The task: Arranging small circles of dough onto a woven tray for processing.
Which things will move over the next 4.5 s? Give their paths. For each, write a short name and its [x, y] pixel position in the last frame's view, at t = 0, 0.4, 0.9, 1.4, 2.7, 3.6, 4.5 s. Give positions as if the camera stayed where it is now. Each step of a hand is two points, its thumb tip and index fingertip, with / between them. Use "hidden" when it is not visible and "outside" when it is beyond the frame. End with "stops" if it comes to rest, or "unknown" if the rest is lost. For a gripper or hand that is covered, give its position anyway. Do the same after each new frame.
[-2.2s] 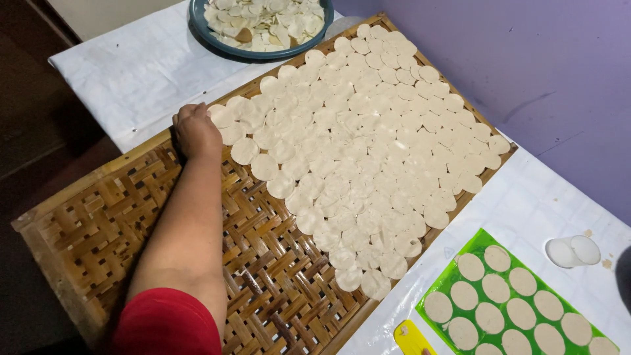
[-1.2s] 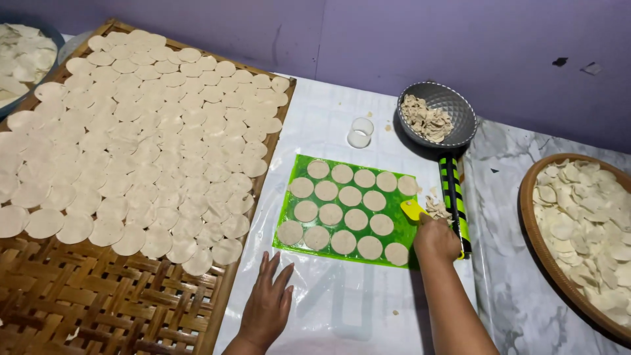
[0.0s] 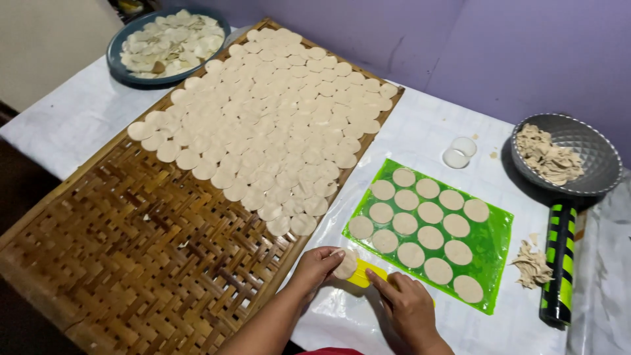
yellow plastic spatula: [367, 274] [352, 276] [372, 281] [500, 247] [372, 263] [362, 281] [483, 250]
round dough disc: [344, 263] [298, 246] [295, 244] [290, 246] stops
round dough disc: [476, 210] [476, 210] [476, 210] [476, 210] [349, 254] [272, 244] [266, 245]
left hand: [340, 251]/[347, 253] [299, 251]/[298, 244] [292, 241]/[286, 227] [337, 271]/[340, 254] [336, 246]/[346, 249] [264, 236]/[265, 232] [339, 281]/[343, 268]
right hand: [381, 292]/[368, 270] [363, 298]/[355, 276] [385, 305]/[380, 284] [507, 261]/[508, 255] [391, 280]/[381, 261] [379, 303]/[371, 283] [501, 265]/[493, 259]

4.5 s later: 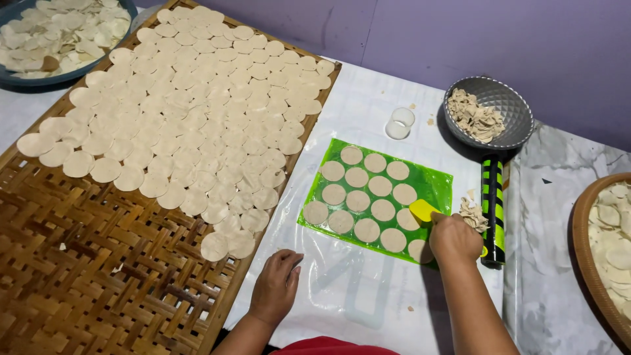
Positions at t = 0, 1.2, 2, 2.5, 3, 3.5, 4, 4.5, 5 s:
yellow plastic spatula: [425, 211] [296, 259] [322, 256] [383, 213] [416, 188] [408, 179] [306, 250] [298, 256] [319, 258]
round dough disc: [405, 194] [279, 256] [202, 228] [197, 234] stops
round dough disc: [397, 171] [397, 171] [397, 171] [397, 171] [397, 171] [398, 165] [286, 243] [227, 244] [181, 222]
left hand: [297, 270]/[299, 256] [274, 250]/[274, 248] [196, 224]/[196, 220] [188, 223]/[181, 215] [256, 236]/[250, 220] [292, 247]/[290, 230] [266, 234]/[285, 237] [228, 240]/[228, 237] [174, 218]/[173, 216]
right hand: [441, 222]/[434, 217] [321, 272]/[304, 256] [345, 271]/[332, 255] [395, 233]/[392, 220] [426, 198]/[422, 198] [413, 195]/[412, 185] [329, 262]/[313, 247] [319, 272]/[304, 255] [338, 276]/[329, 257]

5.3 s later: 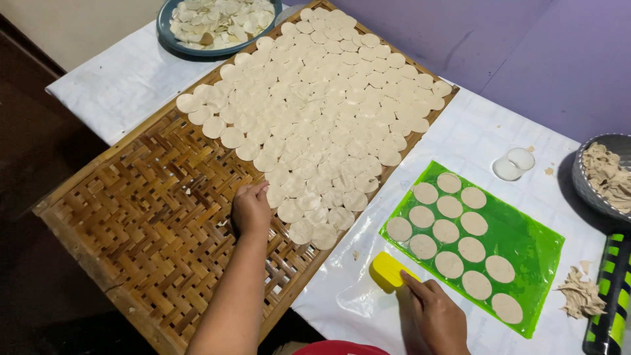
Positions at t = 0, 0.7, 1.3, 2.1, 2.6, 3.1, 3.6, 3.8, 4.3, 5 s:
yellow plastic spatula: [393, 270] [496, 247] [489, 241] [373, 256] [391, 258] [396, 261] [487, 244] [480, 232] [483, 216] [376, 243]
round dough disc: [474, 223] [474, 223] [473, 222] [350, 245] [261, 190] [250, 181] stops
round dough disc: [473, 197] [473, 197] [473, 197] [473, 197] [473, 197] [473, 197] [473, 197] [473, 197] [470, 197] [357, 231]
left hand: [264, 189]/[264, 185] [365, 263]/[371, 247] [370, 263]/[376, 248] [346, 238]/[345, 236] [261, 193]/[258, 188] [250, 181]/[245, 174] [278, 193]/[266, 179] [315, 217]/[312, 201] [345, 235]/[346, 219] [344, 222]/[353, 226]
right hand: [411, 294]/[404, 273] [508, 265]/[501, 256] [493, 257]/[493, 252] [391, 279]/[384, 259] [406, 280]/[401, 262] [412, 283]/[407, 265] [491, 262]/[493, 251] [493, 247]/[487, 240] [491, 231]/[488, 222] [393, 263]/[384, 243]

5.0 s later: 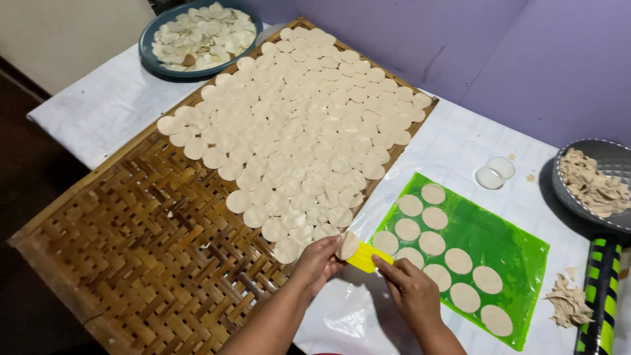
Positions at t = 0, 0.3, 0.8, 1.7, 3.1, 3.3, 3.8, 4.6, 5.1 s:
yellow plastic spatula: [367, 257] [353, 256] [377, 262] [446, 261] [407, 252] [380, 274] [358, 272] [357, 272] [380, 260]
round dough disc: [348, 246] [303, 231] [233, 188] [222, 187] stops
round dough disc: [435, 218] [435, 218] [435, 218] [435, 218] [386, 239] [357, 262] [262, 224] [205, 171] [202, 172]
left hand: [336, 236]/[345, 239] [308, 229]/[306, 228] [233, 189]/[231, 186] [285, 216]/[277, 202] [350, 241]/[372, 254] [344, 252]/[354, 256] [268, 221]/[269, 218] [199, 165]/[201, 166] [209, 174]/[202, 165]
right hand: [385, 277]/[375, 257] [371, 278]/[363, 260] [393, 285]/[387, 266] [455, 282]/[456, 269] [423, 274]/[418, 255] [397, 294]/[388, 275] [370, 293]/[366, 274] [369, 292]/[367, 273] [395, 285]/[391, 264]

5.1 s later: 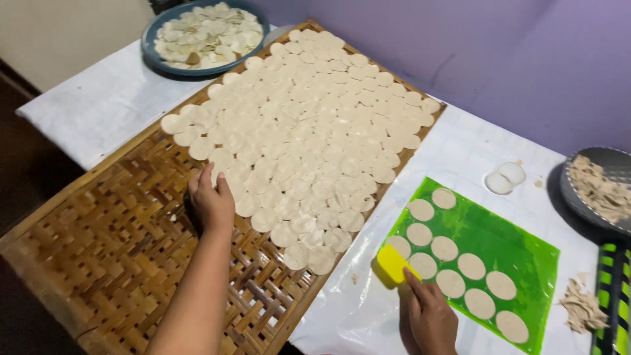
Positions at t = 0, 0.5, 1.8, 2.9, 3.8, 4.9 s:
yellow plastic spatula: [396, 264] [458, 223] [369, 240] [380, 257] [411, 243] [436, 217]
round dough disc: [444, 198] [444, 198] [331, 226] [206, 151] [195, 163] [195, 163]
left hand: [221, 175]/[213, 166] [340, 253]/[343, 235] [334, 220]/[336, 220] [207, 151]/[205, 149] [242, 179]/[230, 165] [344, 238]/[346, 224]
right hand: [412, 291]/[408, 269] [473, 235]/[465, 230] [386, 264]/[377, 244] [401, 281]/[390, 258] [422, 265]/[420, 249] [442, 236]/[443, 225]

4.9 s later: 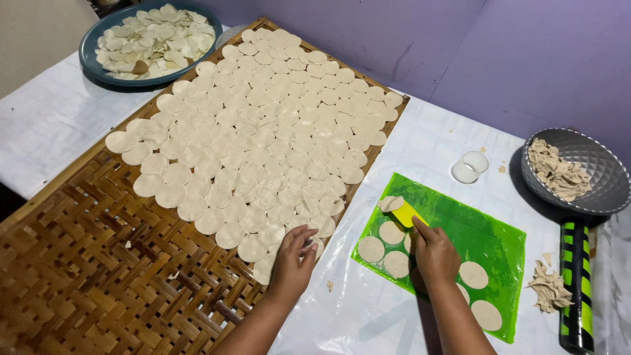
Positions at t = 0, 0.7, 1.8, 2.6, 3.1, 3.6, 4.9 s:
yellow plastic spatula: [407, 214] [344, 241] [334, 245] [350, 268] [347, 278] [343, 288] [509, 303]
round dough disc: [391, 203] [317, 232] [306, 239] [161, 195] [124, 168] [125, 173] [154, 187]
left hand: [316, 248]/[316, 232] [310, 230]/[314, 227] [301, 229]/[306, 218] [176, 190]/[177, 187] [129, 163]/[127, 162] [109, 173]/[104, 168] [372, 302]/[375, 283]
right hand: [414, 233]/[414, 222] [362, 260]/[352, 241] [353, 265]/[341, 245] [370, 283]/[359, 268] unknown

